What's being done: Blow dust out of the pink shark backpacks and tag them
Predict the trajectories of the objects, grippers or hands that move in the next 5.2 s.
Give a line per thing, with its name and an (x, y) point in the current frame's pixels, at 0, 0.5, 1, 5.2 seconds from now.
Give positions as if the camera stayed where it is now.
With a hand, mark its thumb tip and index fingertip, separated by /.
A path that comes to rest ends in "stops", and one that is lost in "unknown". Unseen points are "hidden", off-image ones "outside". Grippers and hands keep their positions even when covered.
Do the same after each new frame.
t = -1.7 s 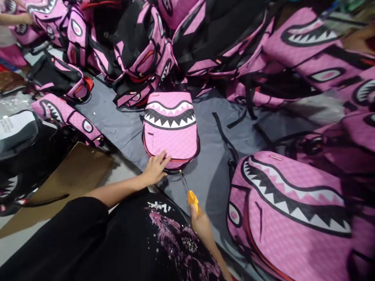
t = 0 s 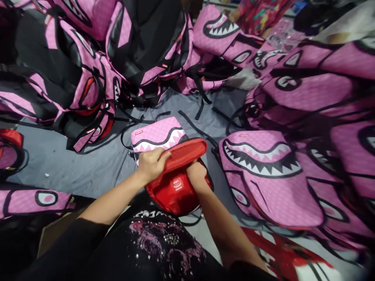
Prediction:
pink shark backpack: (34, 203) (34, 203) (34, 203) outside
left hand: (170, 156)/(166, 160) (181, 159)/(176, 161) (184, 153)/(179, 154) outside
right hand: (191, 166)/(196, 168) (198, 185)/(191, 196) (200, 190)/(192, 198) unknown

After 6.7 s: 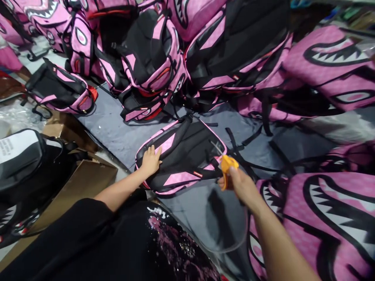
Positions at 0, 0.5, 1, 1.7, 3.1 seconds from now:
yellow air blow gun: (228, 166) (205, 144) (215, 138) (220, 146) (181, 220)
left hand: (161, 163)/(161, 149) (159, 164)/(161, 153) (151, 150)/(155, 151) (163, 165)/(166, 157) (151, 150)/(150, 154)
right hand: (228, 166)/(222, 172) (201, 147)/(202, 155) (208, 142)/(207, 151) (214, 150)/(214, 161) (176, 223)/(177, 228)

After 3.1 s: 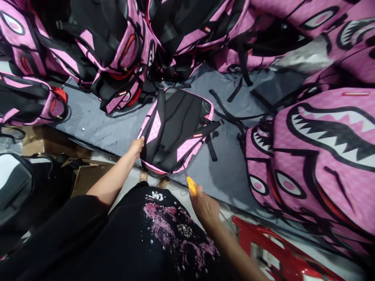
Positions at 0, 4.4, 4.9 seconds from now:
yellow air blow gun: (192, 186) (186, 173) (213, 148)
pink shark backpack: (176, 130) (207, 117) (193, 115)
left hand: (144, 134)/(145, 138) (206, 107)/(194, 115) (186, 102)/(175, 113)
right hand: (188, 190)/(190, 194) (187, 174)/(190, 173) (211, 149)/(216, 155)

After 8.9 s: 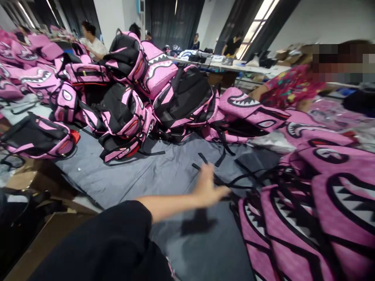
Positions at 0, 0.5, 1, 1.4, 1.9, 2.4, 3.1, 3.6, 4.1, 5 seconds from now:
yellow air blow gun: hidden hidden hidden (195, 220) (162, 206) (163, 188) (220, 190) (206, 228) (191, 260) (168, 236)
pink shark backpack: (120, 109) (115, 106) (164, 184) (168, 191) (155, 184) (156, 181) (159, 184) (164, 187) (163, 184) (161, 180)
left hand: (228, 191)/(208, 166) (141, 116)/(138, 113) (174, 251)/(180, 242) (154, 211)/(150, 190) (124, 183)/(132, 194) (147, 196)/(145, 185) (162, 209)/(164, 205) (166, 220)/(171, 208) (166, 211)/(170, 204) (135, 178)/(139, 183)

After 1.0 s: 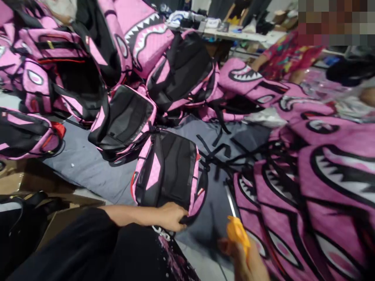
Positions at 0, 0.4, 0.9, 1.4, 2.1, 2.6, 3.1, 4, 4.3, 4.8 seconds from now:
yellow air blow gun: hidden (204, 203) (170, 194) (170, 176) (229, 173) (215, 208) (202, 237) (176, 216) (183, 216) (187, 225)
pink shark backpack: (170, 172) (176, 178) (162, 174) (161, 170) (165, 172) (171, 175) (169, 173) (167, 169) (171, 168) (172, 169)
left hand: (186, 232)/(190, 223) (162, 198)/(155, 179) (127, 175)/(137, 185) (152, 185)/(149, 174) (169, 195)/(170, 190) (174, 204)/(178, 193) (173, 196)/(176, 189) (137, 169)/(143, 172) (142, 168)/(149, 173) (142, 169)/(154, 176)

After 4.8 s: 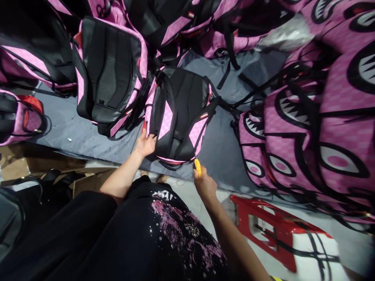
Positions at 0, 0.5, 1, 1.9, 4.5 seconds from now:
yellow air blow gun: (197, 167) (198, 197) (187, 186) (203, 188) hidden
pink shark backpack: (179, 116) (178, 115) (181, 117) (233, 94) (191, 126)
left hand: (144, 127)/(159, 132) (144, 128)/(162, 131) (152, 128)/(164, 134) (210, 124)/(190, 106) (199, 110)/(183, 121)
right hand: (194, 171)/(199, 169) (195, 196)/(196, 192) (185, 188)/(184, 188) (200, 193)/(202, 181) unknown

